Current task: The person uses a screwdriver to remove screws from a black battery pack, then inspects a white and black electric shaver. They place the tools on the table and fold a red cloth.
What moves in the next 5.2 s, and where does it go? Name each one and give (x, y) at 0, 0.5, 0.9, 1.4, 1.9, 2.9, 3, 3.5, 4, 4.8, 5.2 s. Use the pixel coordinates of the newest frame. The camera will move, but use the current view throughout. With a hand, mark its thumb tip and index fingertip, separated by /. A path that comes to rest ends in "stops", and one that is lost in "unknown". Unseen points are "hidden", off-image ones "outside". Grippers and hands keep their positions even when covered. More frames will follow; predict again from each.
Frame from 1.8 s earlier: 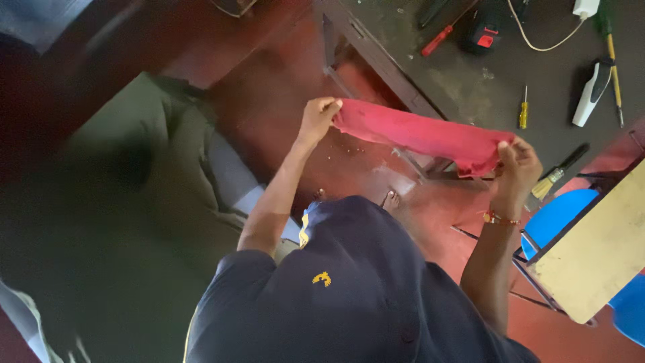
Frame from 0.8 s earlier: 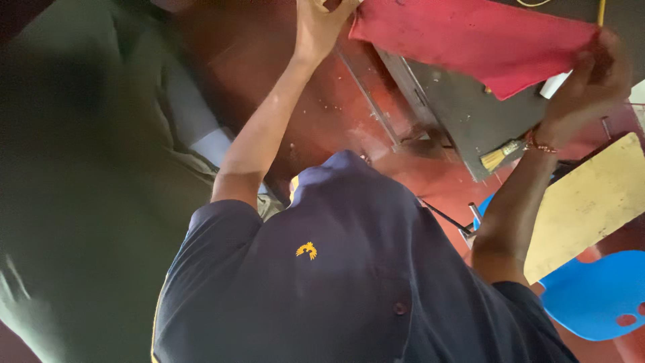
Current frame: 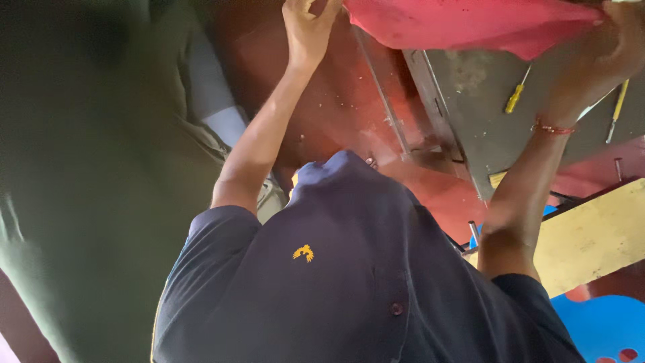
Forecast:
red cloth: (474, 22) (449, 41) (425, 92) (414, 188) (426, 113) (405, 118) (408, 116) (409, 103) (430, 145) (448, 126) (447, 125)
left hand: outside outside/(319, 3) (324, 32)/(326, 19) (308, 109)/(308, 103) (339, 73)/(339, 62) (399, 115)/(402, 110) (398, 116)/(401, 110) (405, 123)/(409, 112) (440, 127)/(447, 119) (406, 95)/(404, 79) (402, 121)/(413, 106)
right hand: (593, 14)/(596, 7) (578, 64)/(578, 50) (535, 111)/(538, 109) (534, 168)/(533, 171) (533, 130)/(540, 127) (411, 130)/(410, 121) (411, 131)/(410, 120) (419, 141)/(425, 117) (442, 145)/(456, 128) (487, 119)/(493, 113) (489, 110)/(491, 104)

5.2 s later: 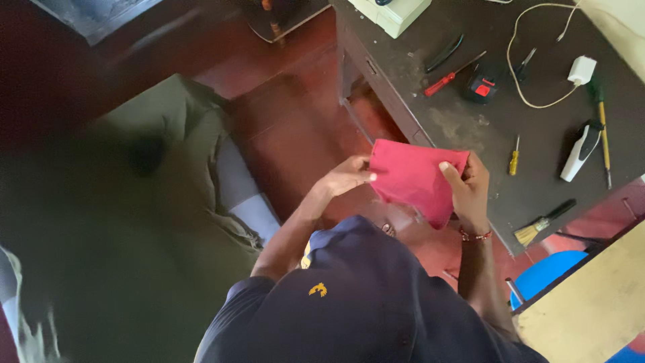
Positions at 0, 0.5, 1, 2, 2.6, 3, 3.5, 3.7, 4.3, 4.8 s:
red cloth: (415, 179) (373, 161) (353, 162) (354, 184) (386, 181) (398, 181) (409, 153) (415, 157) (423, 168) (411, 161)
left hand: (379, 180)/(387, 167) (353, 159)/(362, 150) (330, 158)/(340, 145) (324, 165)/(339, 165) (363, 172)/(370, 165) (374, 172)/(378, 166) (385, 141)/(390, 129) (381, 140)/(389, 130) (383, 144)/(397, 146) (388, 169)/(394, 144)
right hand: (444, 164)/(445, 159) (410, 169)/(403, 163) (380, 162)/(376, 156) (386, 175)/(379, 167) (409, 171)/(401, 163) (419, 172)/(413, 162) (448, 135)/(447, 128) (455, 139)/(454, 133) (462, 163)/(457, 152) (444, 169)/(438, 165)

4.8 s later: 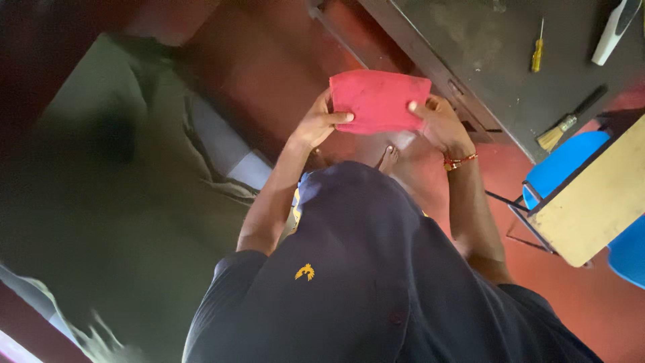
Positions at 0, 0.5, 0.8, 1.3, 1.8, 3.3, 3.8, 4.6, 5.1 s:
red cloth: (378, 101) (384, 90) (405, 90) (438, 64) (418, 53) (363, 96) (352, 77) (404, 48) outside
left hand: (353, 120)/(355, 86) (352, 113)/(350, 77) (355, 102)/(372, 81) (431, 60)/(428, 54) (409, 56)/(409, 43) (350, 94)/(360, 84) (340, 82)/(342, 65) (396, 60)/(398, 39) (472, 8)/outside
right hand: (418, 100)/(410, 96) (411, 89)/(407, 71) (430, 76)/(425, 62) (478, 1)/outside (451, 41)/(426, 41) (385, 92)/(369, 86) (367, 88)/(366, 75) (419, 38)/(406, 38) outside

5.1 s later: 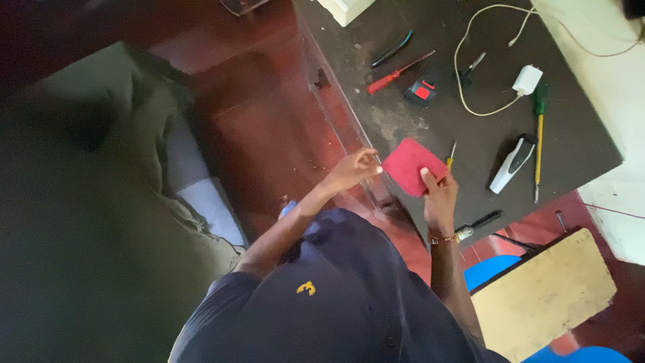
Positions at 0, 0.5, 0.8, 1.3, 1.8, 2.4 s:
red cloth: (413, 166) (407, 151) (425, 152) (422, 137) (430, 116) (424, 117)
left hand: (378, 169)/(377, 154) (392, 119)/(421, 130) (417, 116)/(444, 130) (418, 114)/(436, 122) (418, 99)/(426, 101) (407, 78)/(401, 64)
right hand: (422, 169)/(422, 164) (396, 184)/(410, 154) (407, 168)/(439, 128) (464, 142)/(477, 130) (442, 139)/(444, 131) (436, 129)/(440, 118)

